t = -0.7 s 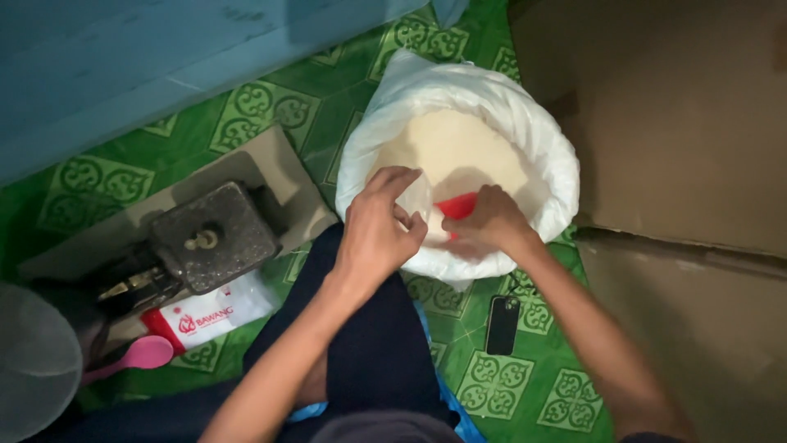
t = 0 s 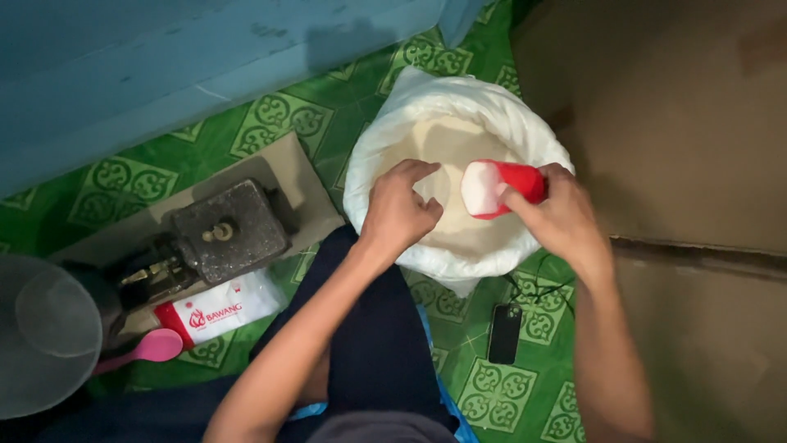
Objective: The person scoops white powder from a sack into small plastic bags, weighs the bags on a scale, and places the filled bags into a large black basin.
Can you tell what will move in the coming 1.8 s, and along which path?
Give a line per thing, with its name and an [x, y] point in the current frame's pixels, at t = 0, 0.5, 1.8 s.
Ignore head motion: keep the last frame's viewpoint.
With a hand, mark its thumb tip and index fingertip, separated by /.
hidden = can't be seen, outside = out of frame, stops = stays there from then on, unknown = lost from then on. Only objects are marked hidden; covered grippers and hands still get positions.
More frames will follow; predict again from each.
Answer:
right hand: [498, 194]/[528, 185] [458, 187]/[533, 166] [468, 208]/[519, 194]

